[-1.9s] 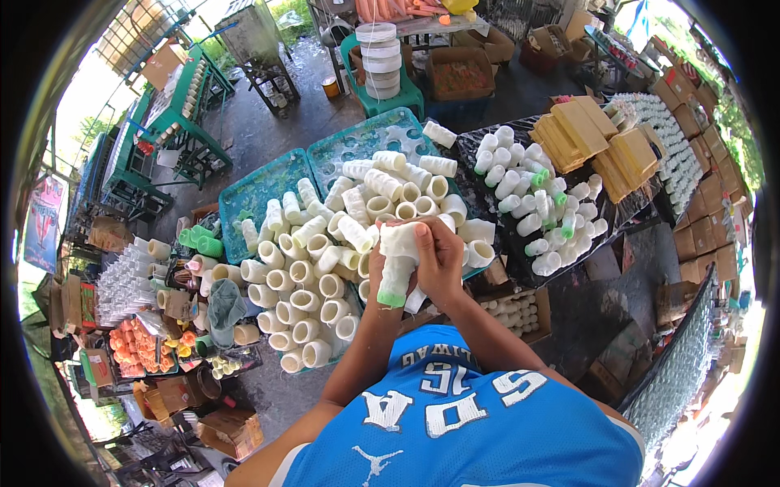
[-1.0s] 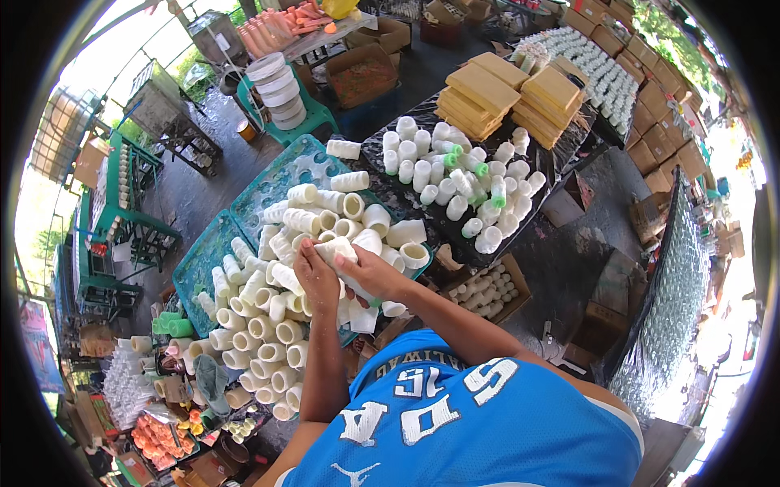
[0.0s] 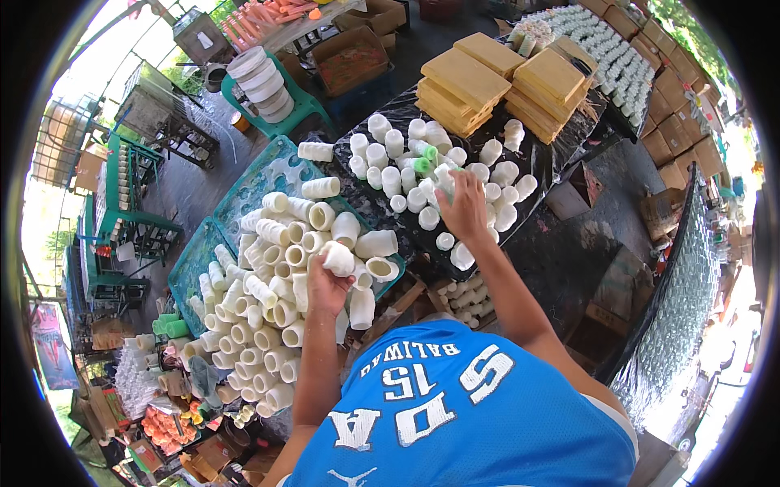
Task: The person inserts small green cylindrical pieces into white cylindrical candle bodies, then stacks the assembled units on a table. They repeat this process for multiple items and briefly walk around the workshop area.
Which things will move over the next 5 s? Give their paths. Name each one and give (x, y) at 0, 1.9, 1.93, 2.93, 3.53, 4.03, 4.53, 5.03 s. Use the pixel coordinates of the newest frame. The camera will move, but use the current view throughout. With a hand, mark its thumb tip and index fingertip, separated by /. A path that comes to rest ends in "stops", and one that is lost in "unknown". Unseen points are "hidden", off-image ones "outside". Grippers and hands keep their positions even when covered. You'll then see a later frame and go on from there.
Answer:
white cylindrical candle mold: (338, 258) (271, 327) (270, 327) (209, 278) (208, 217) hidden hidden hidden
left hand: (321, 250)/(339, 243) (314, 311)/(304, 289) (314, 312)/(303, 290) (232, 282)/(222, 272) (386, 227)/(374, 202) (410, 212)/(398, 197) (366, 234)/(394, 233) (361, 245)/(387, 211)
right hand: (438, 191)/(451, 173) (317, 309)/(324, 298) (317, 308)/(323, 298) (439, 206)/(453, 184) (445, 189)/(455, 170) (450, 185)/(459, 167) (440, 206)/(459, 194) (474, 200)/(485, 192)

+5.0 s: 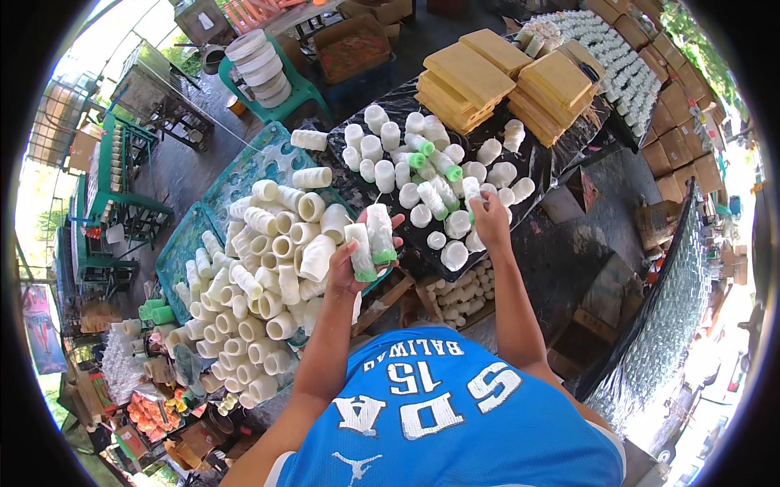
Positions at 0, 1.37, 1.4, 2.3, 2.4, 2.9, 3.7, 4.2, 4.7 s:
bunch of three white candles with green bases: (370, 243) (349, 267) (349, 267) (351, 267) (342, 270) (254, 344) (226, 458) (241, 470) (243, 485)
pair of white candles with green bases: hidden hidden hidden (452, 192) (456, 193) (290, 257) (205, 395) (251, 420) (229, 412)
left hand: (349, 242)/(378, 206) (306, 274)/(346, 240) (307, 274)/(346, 240) (308, 273)/(345, 236) (303, 277)/(337, 237) (231, 362)/(233, 316) (229, 472)/(207, 446) (247, 486)/(226, 462) outside/(231, 481)
right hand: (468, 200)/(480, 192) (424, 203)/(432, 163) (425, 202)/(432, 162) (446, 197)/(455, 188) (450, 191)/(458, 184) (287, 229)/(287, 229) (180, 389)/(187, 392) (228, 405)/(237, 420) (206, 397)/(214, 411)

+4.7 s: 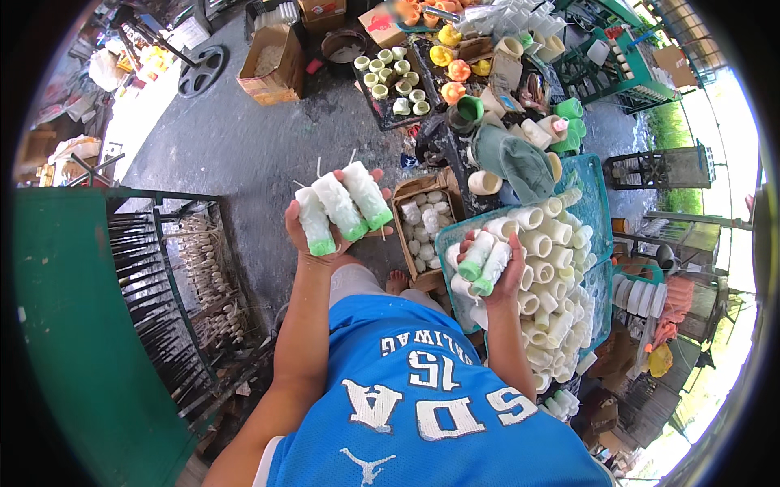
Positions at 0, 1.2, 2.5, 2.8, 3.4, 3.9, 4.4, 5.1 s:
bunch of three white candles with green bases: (340, 207) (422, 198) (533, 378) (535, 401) (534, 428) (525, 427) (527, 436) (527, 456)
pair of white candles with green bases: (484, 262) (430, 278) (487, 435) (522, 433) (505, 470) (501, 451) (494, 445) (504, 463)
left hand: (287, 201)/(342, 165) (424, 151)/(463, 199) (560, 367)/(551, 379) (559, 396)/(553, 398) (556, 425)/(550, 423) (549, 426)/(542, 420) (548, 436)/(539, 432) (544, 458)/(537, 454)
right hand: (514, 233)/(490, 227) (467, 291)/(457, 256) (503, 447)/(504, 441) (524, 440)/(529, 445) (515, 470)/(508, 476) (508, 453)/(504, 460) (508, 451)/(505, 451) (509, 479)/(509, 474)

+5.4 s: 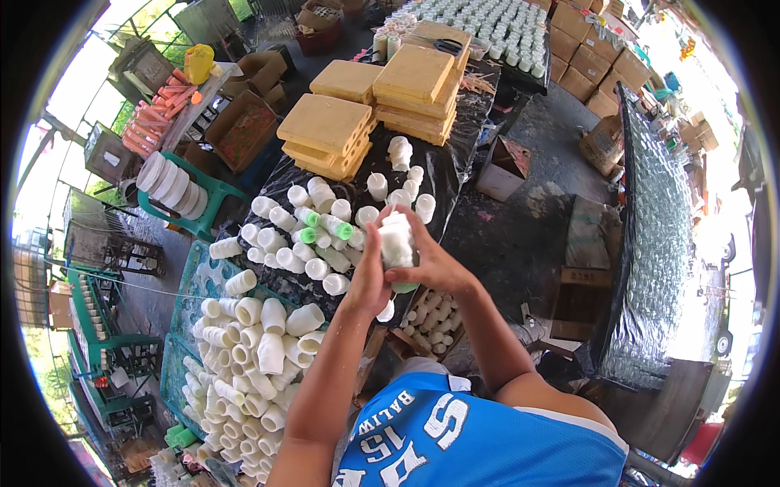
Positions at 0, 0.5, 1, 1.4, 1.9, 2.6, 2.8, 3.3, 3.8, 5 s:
bunch of three white candles with green bases: (396, 243) (462, 183) (441, 172) (437, 173) (440, 180) (437, 177) (437, 177) (437, 177) (437, 177) hidden
left hand: (365, 223)/(392, 208) (429, 158)/(436, 161) (259, 316)/(275, 306) (235, 344)/(240, 336) (240, 354)/(241, 348) (240, 373)/(243, 366) (241, 383)/(245, 375) (246, 392)/(249, 384) (248, 403)/(250, 394) outside/(231, 469)
right hand: (385, 279)/(399, 205) (451, 190)/(466, 156) (430, 185)/(449, 150) (423, 191)/(443, 153) (427, 203)/(454, 157) (436, 201)/(460, 161) (437, 199)/(459, 163) (437, 199)/(457, 162) (458, 197)/(480, 172) (234, 482)/(224, 463)

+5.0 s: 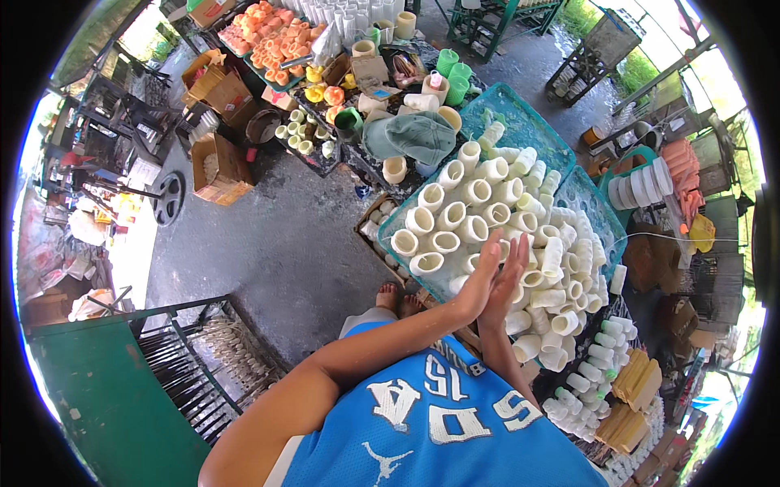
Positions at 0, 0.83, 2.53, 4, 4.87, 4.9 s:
left hand: (491, 245)/(497, 229) (388, 258)/(416, 261) (151, 190)/(162, 185) (131, 86)/(135, 86) (142, 55)/(145, 55) (141, 54)/(145, 54)
right hand: (521, 268)/(522, 239) (383, 269)/(415, 265) (152, 196)/(158, 188) (143, 103)/(145, 104) (147, 72)/(149, 72) (146, 70)/(148, 70)

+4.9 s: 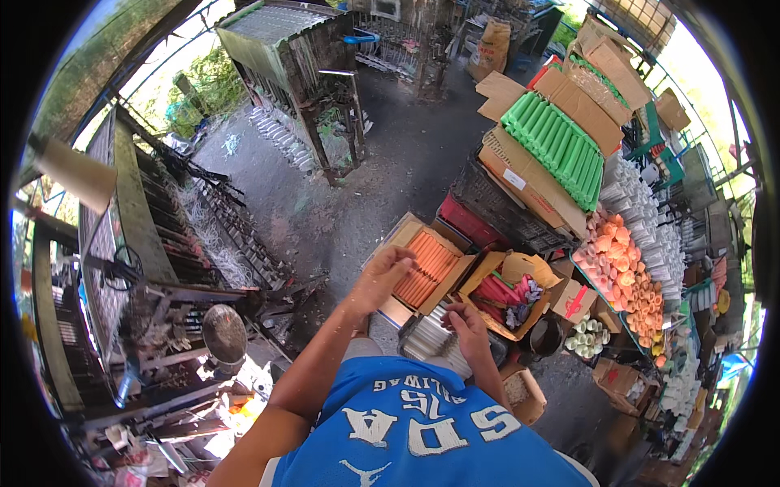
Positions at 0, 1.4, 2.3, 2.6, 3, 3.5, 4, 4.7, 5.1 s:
left hand: (413, 262)/(419, 259) (481, 25)/(485, 33) (528, 30)/(529, 36) (554, 37)/(554, 42) (593, 60)/(593, 65) (626, 94)/(625, 98) (667, 157)/(665, 160) (698, 238)/(696, 243) (715, 249)/(710, 258)
right hand: (454, 318)/(448, 313) (495, 63)/(493, 64) (541, 50)/(539, 51) (565, 48)/(564, 49) (596, 64)/(595, 66) (625, 110)/(623, 112) (662, 171)/(661, 172) (697, 234)/(694, 236) (707, 268)/(703, 273)

